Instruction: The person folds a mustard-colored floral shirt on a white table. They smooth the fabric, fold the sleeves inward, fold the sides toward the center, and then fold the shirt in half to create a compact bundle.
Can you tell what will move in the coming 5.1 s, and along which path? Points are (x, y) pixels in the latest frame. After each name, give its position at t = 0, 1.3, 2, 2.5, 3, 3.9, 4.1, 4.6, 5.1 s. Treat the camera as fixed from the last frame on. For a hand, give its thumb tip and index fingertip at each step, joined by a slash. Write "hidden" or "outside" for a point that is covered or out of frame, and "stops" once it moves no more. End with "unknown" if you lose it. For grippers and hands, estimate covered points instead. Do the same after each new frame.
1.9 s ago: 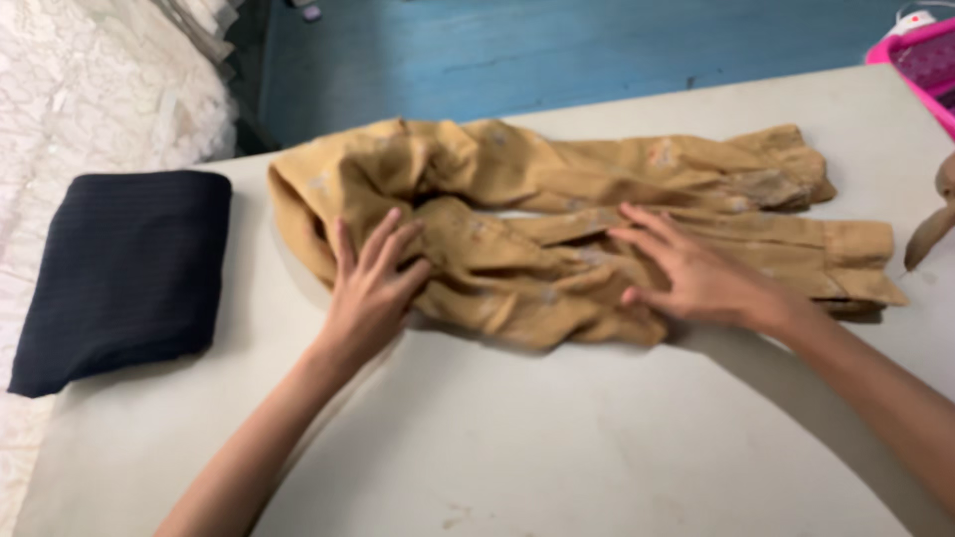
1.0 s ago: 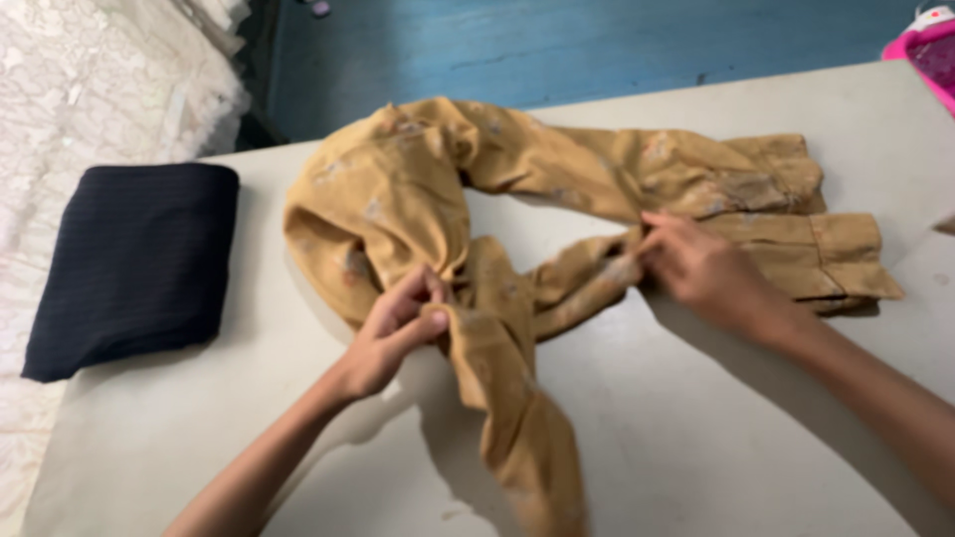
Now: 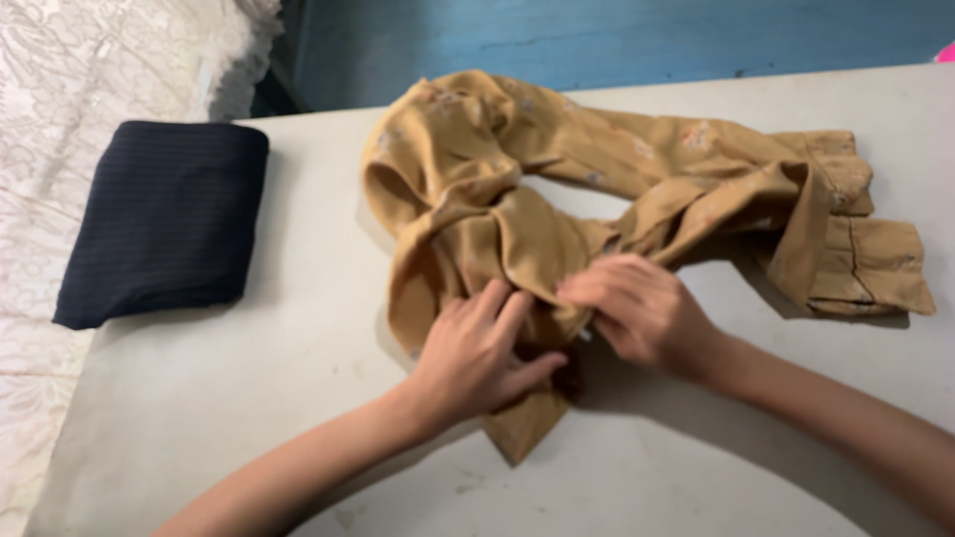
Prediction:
mustard floral shirt: (560, 246) (627, 240) (626, 238) (619, 233) (608, 228) (611, 225) (604, 225) (622, 212) (622, 260)
left hand: (556, 362)/(530, 303) (438, 259)/(417, 224) (407, 172)/(432, 182) (451, 195)/(421, 182) (413, 194)/(417, 176) (423, 210)/(434, 189) (388, 219)/(381, 205) (546, 176)/(529, 157) (421, 142)/(417, 158)
right hand: (594, 303)/(576, 292) (641, 257)/(665, 197) (683, 218)/(675, 203) (665, 243)/(661, 206) (702, 161)/(697, 173) (698, 169)/(703, 177) (776, 158)/(797, 148) (612, 266)/(585, 225) (673, 346)/(689, 338)

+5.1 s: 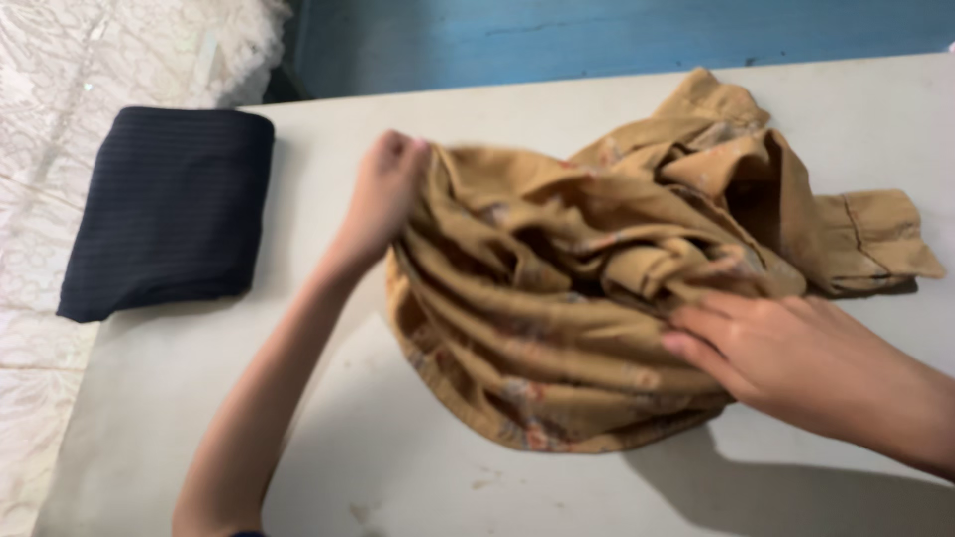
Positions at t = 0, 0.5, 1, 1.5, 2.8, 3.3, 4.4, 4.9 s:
mustard floral shirt: (627, 261) (612, 268) (608, 248) (612, 256) (608, 254) (638, 198) (611, 177) (653, 170)
left hand: (423, 141)/(419, 156) (542, 303)/(536, 258) (450, 185)/(448, 159) (615, 347)/(591, 237) (493, 178)/(479, 186) (454, 290)/(468, 230) (445, 201)/(471, 153) (508, 283)/(517, 207)
right hand: (678, 349)/(694, 340) (644, 245)/(650, 230) (829, 100)/(731, 109) (696, 217)/(677, 154) (741, 198)/(726, 140) (738, 241)/(660, 209) (792, 159)/(804, 95) (630, 226)/(624, 198)

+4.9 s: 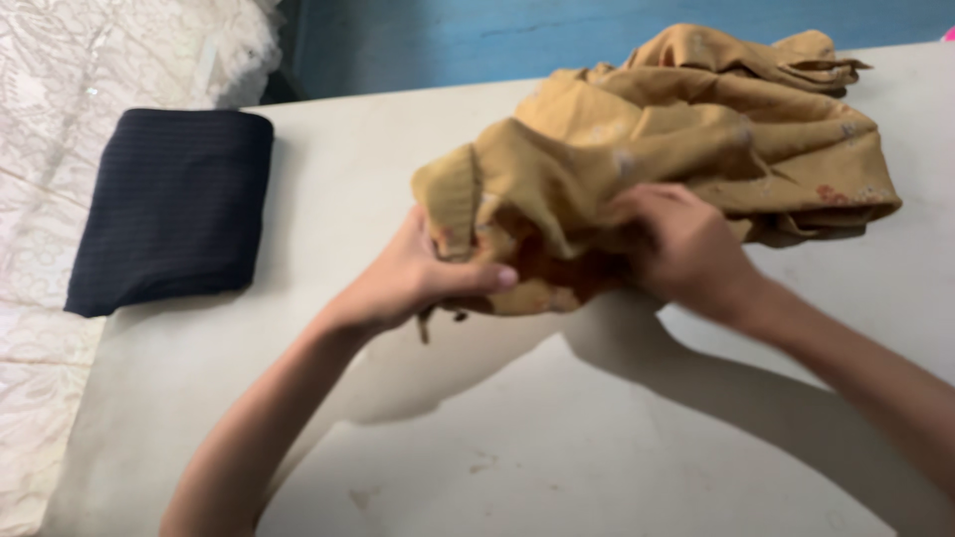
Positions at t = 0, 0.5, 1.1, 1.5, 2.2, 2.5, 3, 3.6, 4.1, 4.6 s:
mustard floral shirt: (649, 164) (645, 170) (643, 177) (625, 156) (649, 156) (650, 148) (644, 207) (639, 202) (580, 150) (585, 161)
left hand: (505, 280)/(513, 204) (581, 283)/(551, 231) (426, 145)/(452, 176) (389, 174)/(420, 186) (520, 205)/(526, 215) (503, 180)/(503, 193) (516, 193)/(501, 191) (481, 224)/(479, 199) (539, 259)/(524, 206) (511, 252)/(522, 217)
right hand: (628, 221)/(621, 193) (681, 179)/(646, 150) (662, 228)/(661, 151) (764, 107)/(779, 24) (583, 248)/(587, 232) (605, 221)/(607, 204) (615, 283)/(620, 249) (658, 258)/(678, 168) (645, 183)/(640, 161) (675, 191)/(638, 201)

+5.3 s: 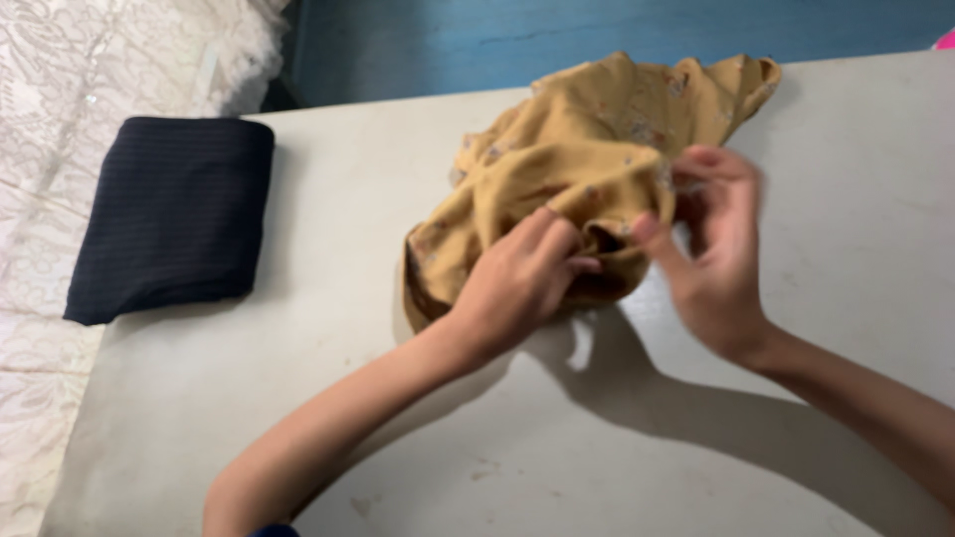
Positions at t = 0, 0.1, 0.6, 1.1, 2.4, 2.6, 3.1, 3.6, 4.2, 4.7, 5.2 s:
mustard floral shirt: (582, 164) (583, 157) (573, 158) (566, 159) (558, 133) (554, 134) (558, 133) (562, 137) (559, 144) (560, 149) (552, 140)
left hand: (592, 261)/(570, 249) (590, 260)/(564, 251) (515, 188)/(505, 196) (579, 241)/(562, 234) (568, 210)/(544, 205) (588, 241)/(571, 224) (508, 232)/(541, 190) (550, 232)/(558, 169) (530, 195)/(516, 168) (575, 240)/(579, 222) (543, 210)/(543, 192)
right hand: (650, 222)/(694, 163) (627, 249)/(693, 226) (624, 223)/(632, 225) (590, 240)/(604, 230) (677, 196)/(658, 215) (661, 192)/(659, 218) (673, 198)/(658, 217) (624, 258)/(636, 239) (653, 231)/(655, 235) (607, 265)/(616, 270) (657, 182)/(661, 166)

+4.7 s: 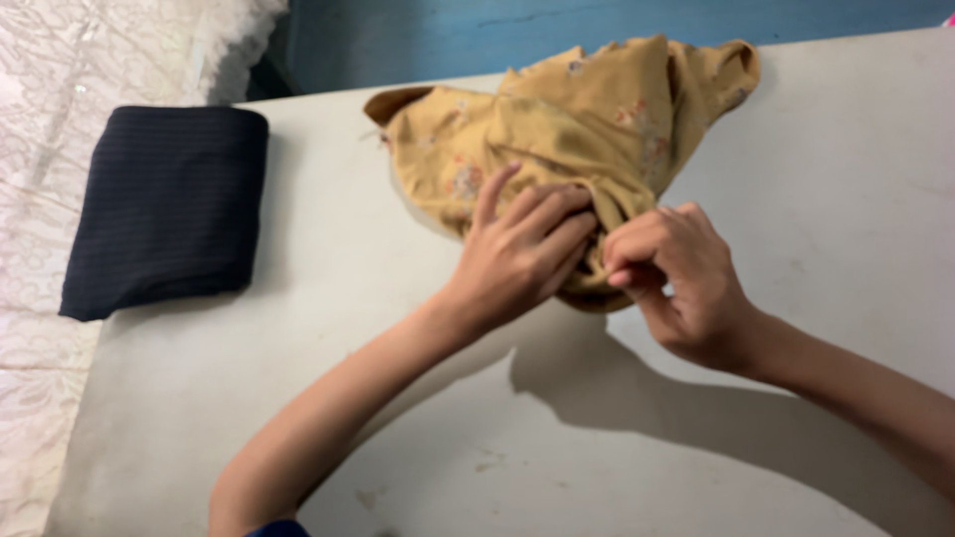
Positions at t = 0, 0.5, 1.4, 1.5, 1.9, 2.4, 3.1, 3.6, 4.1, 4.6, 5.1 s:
mustard floral shirt: (567, 142) (559, 132) (571, 142) (569, 143) (581, 144) (583, 155) (581, 154) (583, 158) (589, 160) (582, 151) (585, 143)
left hand: (581, 236)/(586, 218) (549, 205)/(549, 186) (479, 224)/(494, 189) (521, 244)/(532, 225) (535, 288)/(538, 276) (504, 255)/(522, 259) (485, 201)/(519, 219) (532, 240)/(543, 259) (540, 212)/(527, 239) (587, 282)/(551, 257) (514, 210)/(514, 238)
right hand: (614, 263)/(623, 268) (667, 177)/(672, 161) (665, 69)/(669, 59) (653, 120)/(661, 106) (586, 285)/(589, 225) (638, 232)/(652, 221) (620, 262)/(616, 271) (618, 283)/(601, 250) (602, 317)/(559, 256) (585, 286)/(611, 207) (604, 255)/(610, 198)

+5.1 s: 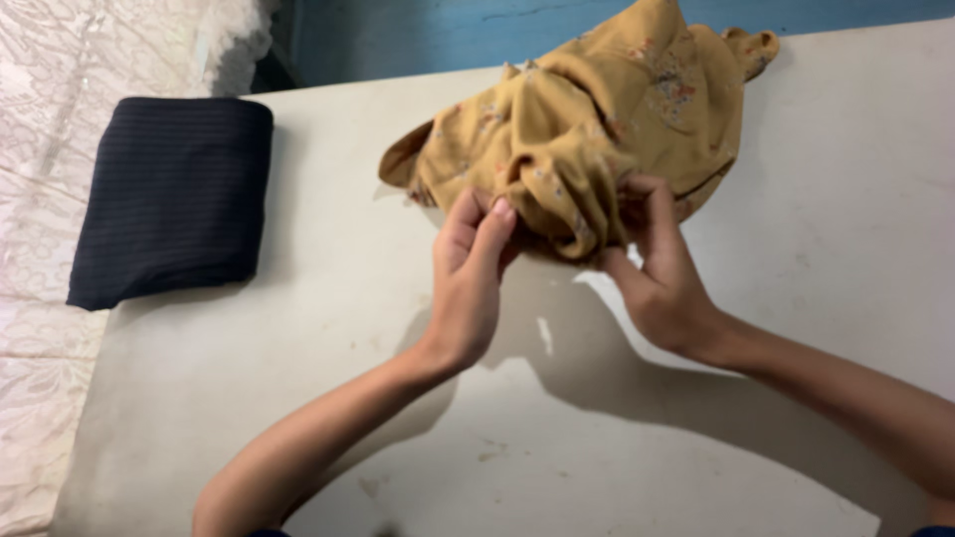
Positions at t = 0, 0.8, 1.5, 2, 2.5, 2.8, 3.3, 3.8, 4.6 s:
left hand: (511, 203)/(512, 232) (514, 203)/(506, 215) (541, 266)/(525, 217) (524, 258)/(559, 210) (551, 291)/(579, 267) (563, 283)/(580, 232) (556, 279)/(564, 222) (472, 209)/(469, 166) (550, 243)/(558, 241)
right hand: (603, 248)/(608, 190) (578, 249)/(583, 214) (626, 222)/(595, 204) (637, 214)/(623, 216) (605, 213)/(603, 227) (669, 201)/(645, 189) (599, 248)/(607, 210) (759, 171)/(750, 149) (590, 261)/(620, 225)

